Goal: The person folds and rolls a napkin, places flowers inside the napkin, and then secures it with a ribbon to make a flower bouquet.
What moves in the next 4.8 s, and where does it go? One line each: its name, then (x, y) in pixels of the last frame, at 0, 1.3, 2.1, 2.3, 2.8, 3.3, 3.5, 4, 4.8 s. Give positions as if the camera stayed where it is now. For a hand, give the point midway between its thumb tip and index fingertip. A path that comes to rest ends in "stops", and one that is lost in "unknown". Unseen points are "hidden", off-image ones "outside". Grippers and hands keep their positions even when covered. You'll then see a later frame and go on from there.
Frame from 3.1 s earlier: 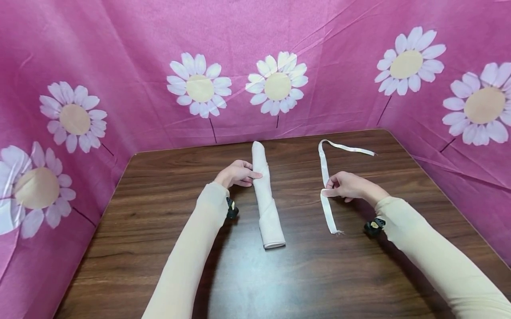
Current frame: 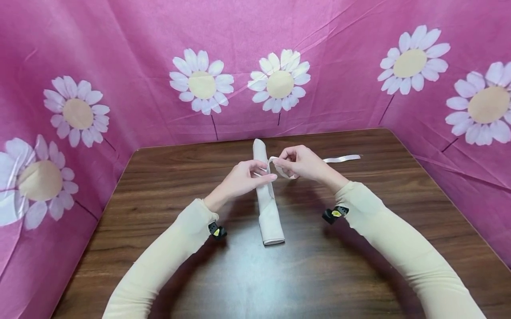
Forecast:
white satin ribbon: (291, 175) (270, 179) (274, 191) (276, 187) (279, 179) (280, 182) (278, 183) (275, 184) (269, 187)
left hand: (276, 173) (261, 181) (253, 191) (249, 191) (245, 193) (238, 195) (233, 193) (219, 192) (206, 191)
right hand: (282, 166) (279, 184) (282, 196) (287, 193) (291, 183) (297, 186) (298, 186) (307, 187) (315, 191)

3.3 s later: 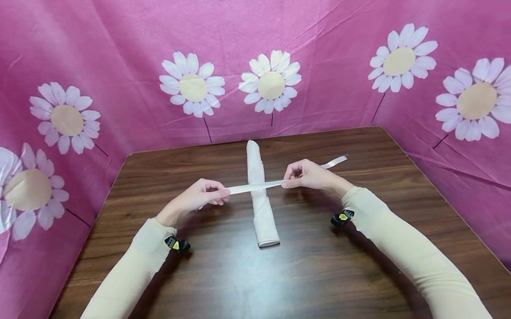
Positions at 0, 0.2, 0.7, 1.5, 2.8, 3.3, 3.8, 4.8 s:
white satin ribbon: (273, 183) (271, 184) (268, 185) (263, 188) (258, 143) (257, 143) (252, 138) (247, 142)
left hand: (231, 197) (227, 195) (212, 195) (199, 194) (214, 153) (212, 158) (200, 144) (196, 158)
right hand: (290, 186) (291, 186) (300, 187) (308, 191) (289, 138) (287, 144) (283, 139) (275, 148)

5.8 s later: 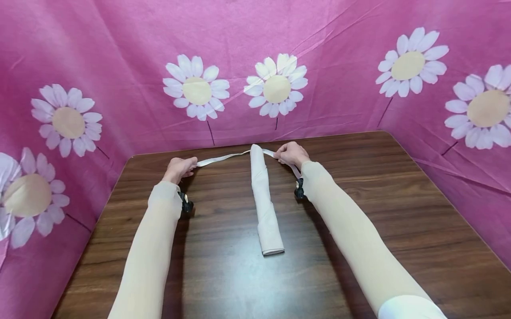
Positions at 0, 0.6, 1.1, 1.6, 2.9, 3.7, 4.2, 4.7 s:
white satin ribbon: (249, 151) (249, 157) (250, 163) (250, 172) (255, 188) (259, 191) stops
left hand: (197, 165) (197, 169) (196, 173) (197, 179) (189, 195) (180, 198) (176, 191) (181, 177)
right hand: (281, 156) (288, 158) (294, 162) (298, 169) (327, 185) (345, 186) (346, 178) (335, 169)

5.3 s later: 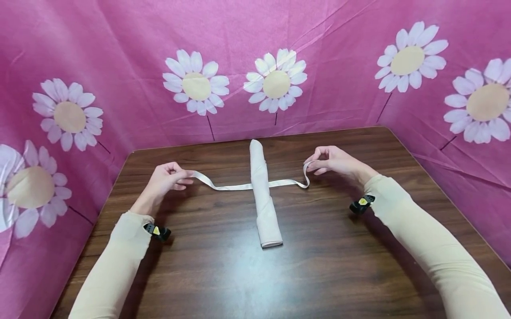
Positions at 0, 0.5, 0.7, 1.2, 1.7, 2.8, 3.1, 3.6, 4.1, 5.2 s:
left hand: (190, 174) (193, 175) (196, 171) (207, 167) (213, 164) (219, 155) (225, 156) (232, 160) (240, 168) (252, 167)
right hand: (317, 166) (309, 161) (307, 157) (301, 157) (296, 158) (292, 155) (289, 154) (279, 157) (269, 157) (261, 160)

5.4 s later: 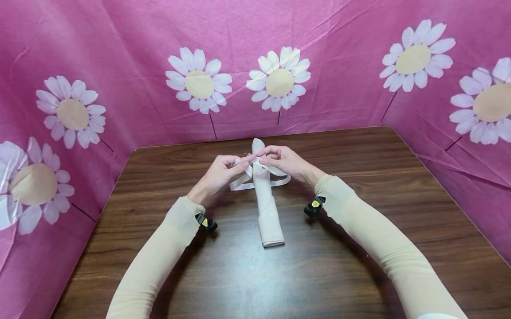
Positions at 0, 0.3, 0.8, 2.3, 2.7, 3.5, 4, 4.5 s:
left hand: (255, 166) (254, 166) (252, 168) (254, 169) (253, 168) (255, 178) (254, 172) (254, 171)
right hand: (263, 159) (263, 160) (267, 164) (266, 165) (267, 168) stops

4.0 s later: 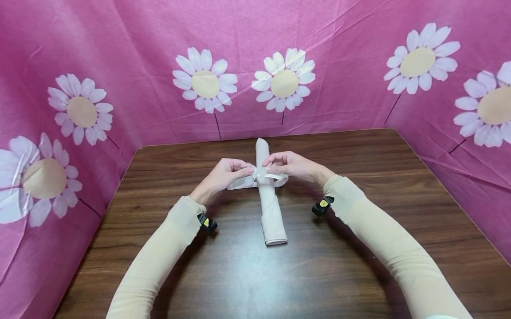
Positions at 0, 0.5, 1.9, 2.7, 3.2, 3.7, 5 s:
left hand: (258, 171) (258, 170) (257, 166) (258, 167) (258, 167) (254, 164) (242, 165)
right hand: (271, 170) (271, 169) (264, 170) (263, 172) (265, 170) (270, 166) (285, 162)

